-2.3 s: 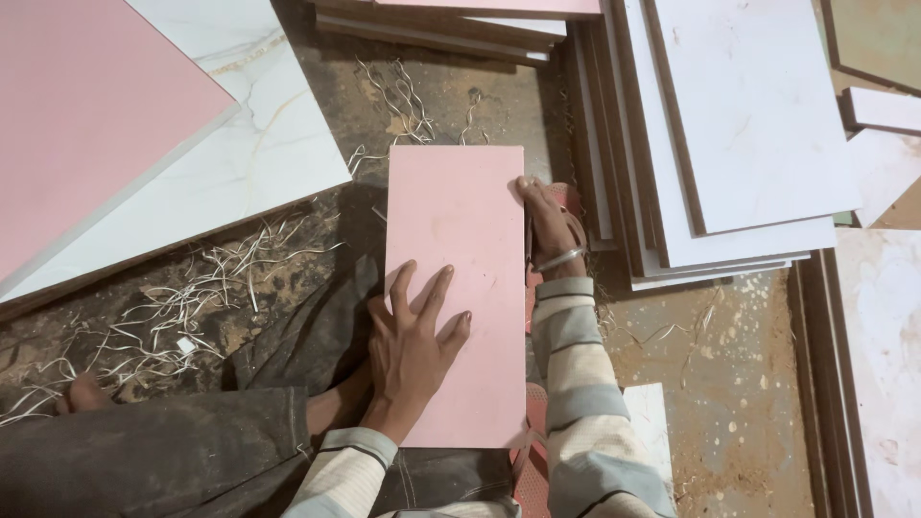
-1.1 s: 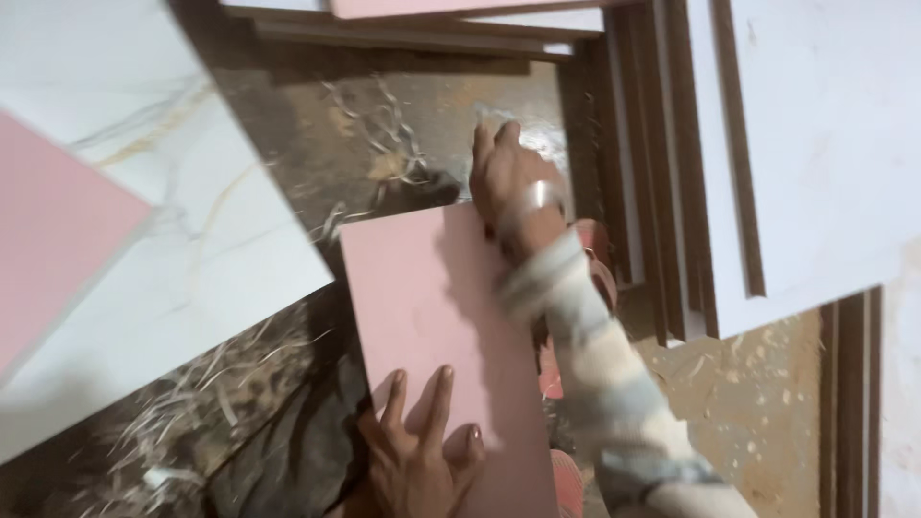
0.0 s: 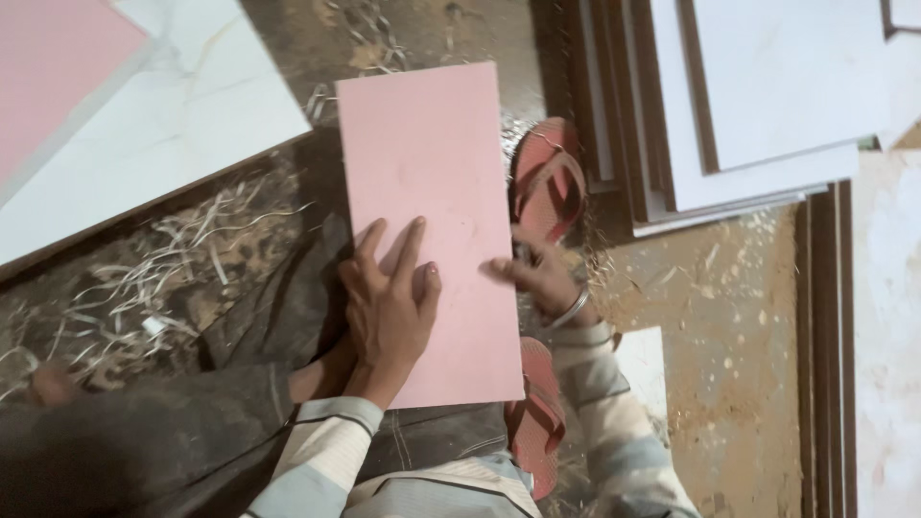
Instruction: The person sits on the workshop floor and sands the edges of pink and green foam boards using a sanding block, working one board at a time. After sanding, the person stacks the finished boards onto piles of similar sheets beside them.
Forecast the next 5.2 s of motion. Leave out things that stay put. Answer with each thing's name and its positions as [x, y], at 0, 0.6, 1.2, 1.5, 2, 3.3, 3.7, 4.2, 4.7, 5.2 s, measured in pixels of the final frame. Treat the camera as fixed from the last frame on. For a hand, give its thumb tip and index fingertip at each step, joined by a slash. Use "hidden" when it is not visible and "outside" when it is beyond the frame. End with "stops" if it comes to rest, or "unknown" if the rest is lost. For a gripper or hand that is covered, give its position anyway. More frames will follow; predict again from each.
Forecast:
small pink rectangular board: [430, 230] [425, 229] [424, 238] [422, 251] [421, 258] [433, 216] [430, 259] [393, 309] [375, 301] [371, 185]
dark sanding block: hidden hidden hidden hidden hidden hidden [600, 305] [562, 419] [553, 400] [520, 335]
left hand: [433, 275]/[421, 228] [425, 263]/[415, 217] [419, 270]/[407, 224] [421, 285]/[410, 239] [418, 288]/[403, 241] [416, 221]/[394, 175] [436, 169]/[419, 159] [417, 245]/[420, 191] [443, 248]/[404, 183] [467, 149]/[444, 92]
right hand: [498, 262]/[491, 237] [462, 6]/[486, 14] [495, 218]/[486, 200] [513, 353]/[502, 322] [512, 345]/[507, 332] [502, 44]/[487, 44] [601, 249]/[609, 270] [545, 381]/[543, 370] [536, 373]/[532, 355] [515, 302]/[512, 281]

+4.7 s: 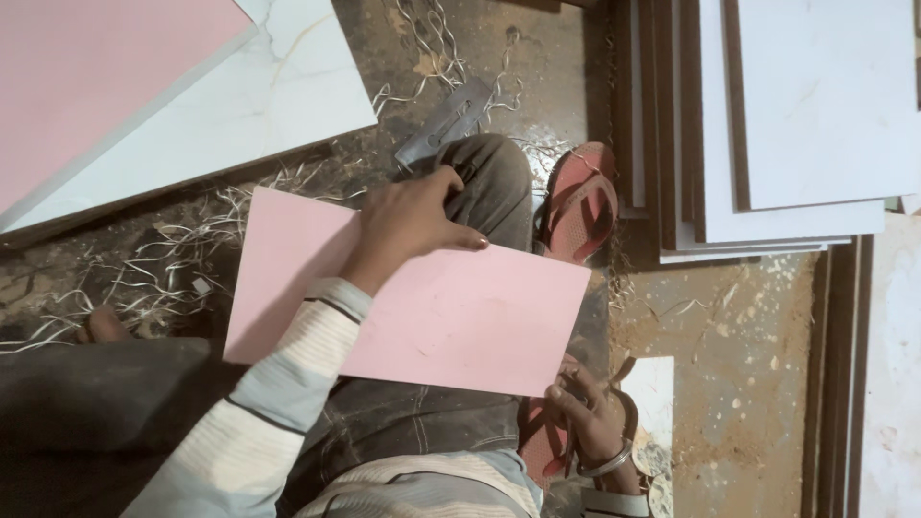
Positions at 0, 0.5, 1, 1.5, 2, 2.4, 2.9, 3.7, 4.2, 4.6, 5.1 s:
small pink rectangular board: [407, 299] [419, 187] [415, 171] [419, 175] [407, 191] [415, 205] [431, 208] [429, 204] [424, 213] [424, 217] [431, 218]
dark sanding block: [570, 420] [544, 350] hidden hidden hidden hidden [639, 279] [571, 277] hidden hidden hidden
left hand: [485, 253]/[453, 188] [520, 162]/[506, 105] [537, 177]/[505, 129] [534, 178]/[506, 152] [522, 182]/[492, 162] [537, 182]/[506, 160] [528, 183]/[504, 175] [528, 194]/[499, 173] [528, 195]/[497, 180] [532, 197]/[497, 183] [527, 191]/[499, 179]
right hand: [555, 391]/[552, 373] [542, 317]/[541, 297] [546, 265]/[578, 257] [554, 255]/[575, 249] [555, 242]/[590, 230] [620, 140]/[613, 145] [685, 250]/[644, 233] [561, 263]/[563, 258] [557, 275]/[567, 260] [560, 286]/[573, 275] [558, 304]/[564, 295]

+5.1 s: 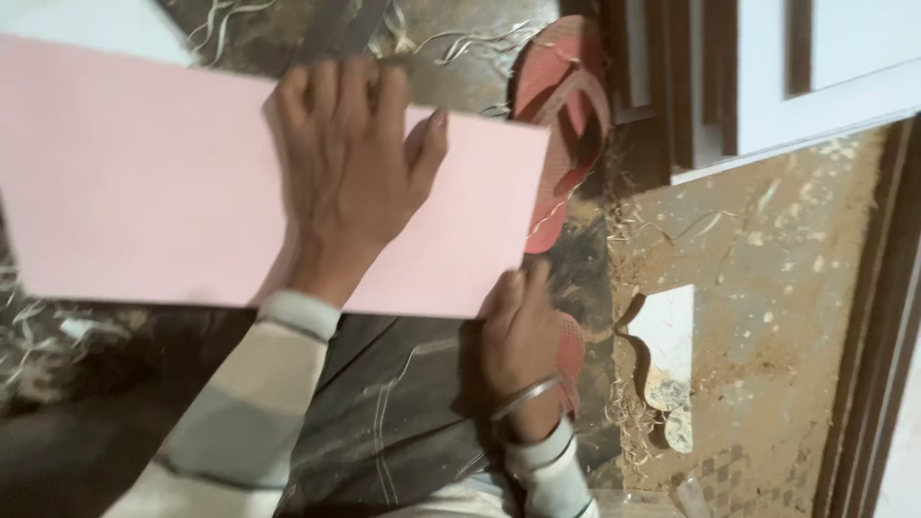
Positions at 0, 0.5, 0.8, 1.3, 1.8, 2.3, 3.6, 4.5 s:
small pink rectangular board: [281, 194] [274, 210] [270, 228] [280, 222] [271, 222] [274, 219] [328, 256] [418, 225]
dark sanding block: hidden hidden [543, 321] [564, 163] [536, 250] [527, 316] [562, 357] [532, 425]
left hand: [433, 118]/[384, 104] [413, 118]/[380, 111] [404, 138]/[384, 135] [412, 132]/[387, 134] [408, 130]/[382, 138] [406, 125]/[383, 136] [250, 236]/[200, 206] [481, 334]/[459, 262]
right hand: [522, 265]/[532, 245] [495, 319]/[511, 286] [519, 309]/[523, 272] [537, 151]/[538, 115] [521, 246]/[514, 207] [501, 329]/[497, 278] [533, 336]/[536, 312] [510, 407]/[518, 378]

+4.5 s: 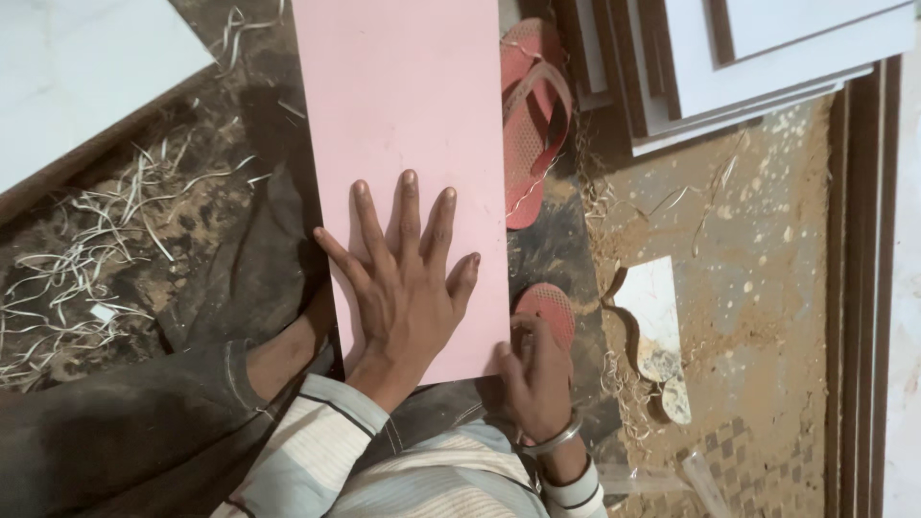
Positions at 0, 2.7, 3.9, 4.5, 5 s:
small pink rectangular board: [410, 165] [376, 137] [380, 165] stops
dark sanding block: [527, 357] hidden [541, 340] [514, 212] [475, 31]
left hand: [472, 262]/[447, 197] [429, 205]/[429, 143] [420, 218]/[413, 159] [424, 209]/[416, 150] [425, 208]/[416, 151]
right hand: [506, 342]/[511, 317] outside [554, 315]/[545, 312] [492, 204]/[494, 178] outside

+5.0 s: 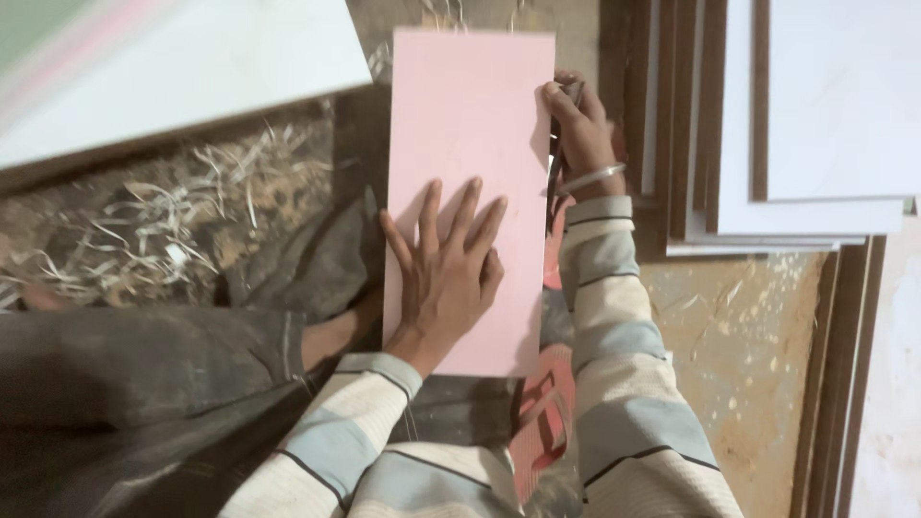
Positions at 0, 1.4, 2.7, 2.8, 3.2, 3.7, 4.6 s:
small pink rectangular board: [468, 204] [548, 190] [529, 200] [523, 202] [505, 235] [463, 255] [449, 255]
dark sanding block: [561, 122] hidden hidden hidden hidden hidden [519, 430]
left hand: [490, 252]/[499, 202] [579, 95]/[589, 77] [570, 120]/[585, 95] [566, 118]/[579, 96] [555, 110]/[562, 86] [493, 99]/[498, 85] [442, 117]/[420, 77]
right hand: [553, 86]/[549, 71] [579, 205]/[587, 194] [551, 266]/[559, 261] [567, 222]/[565, 222] [567, 194]/[582, 183] [526, 218]/[534, 196] [496, 423]/[504, 384]

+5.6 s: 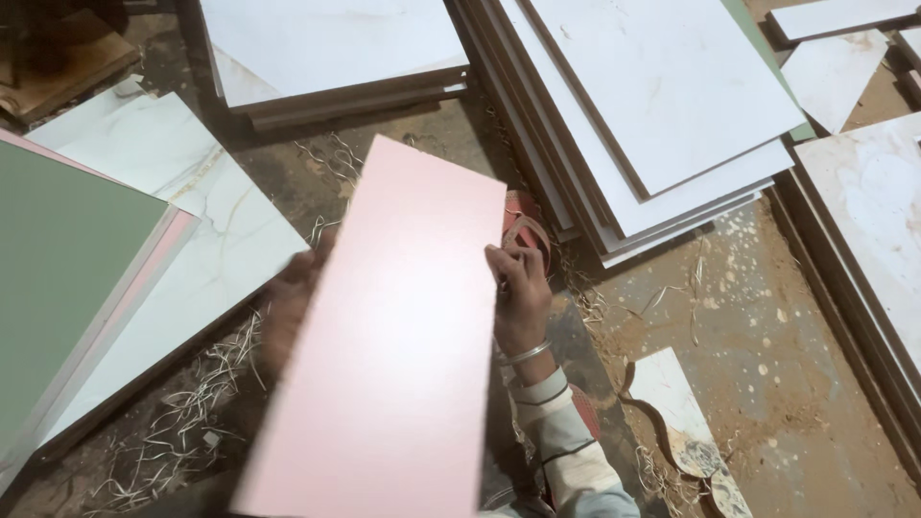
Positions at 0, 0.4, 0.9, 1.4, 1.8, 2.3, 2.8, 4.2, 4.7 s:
small pink rectangular board: [396, 324] [445, 340] [435, 331] [426, 320] [436, 318] [438, 321] [393, 319] [367, 338] [360, 343]
dark sanding block: hidden hidden hidden hidden hidden [476, 193] [552, 296] hidden hidden
left hand: [255, 283]/[295, 269] [390, 349]/[354, 313] [423, 193]/[419, 212] [410, 184]/[407, 210] [425, 179]/[422, 207] [395, 347]/[366, 343] [405, 228]/[385, 251] [435, 254]/[426, 271] [434, 250]/[416, 272]
right hand: [489, 259]/[490, 243] [519, 300]/[524, 278] [520, 381]/[531, 371] [484, 305]/[499, 274] [459, 221]/[468, 201] [458, 191]/[448, 183] [545, 267]/[548, 269] [549, 373]/[549, 366] [528, 251]/[542, 249]

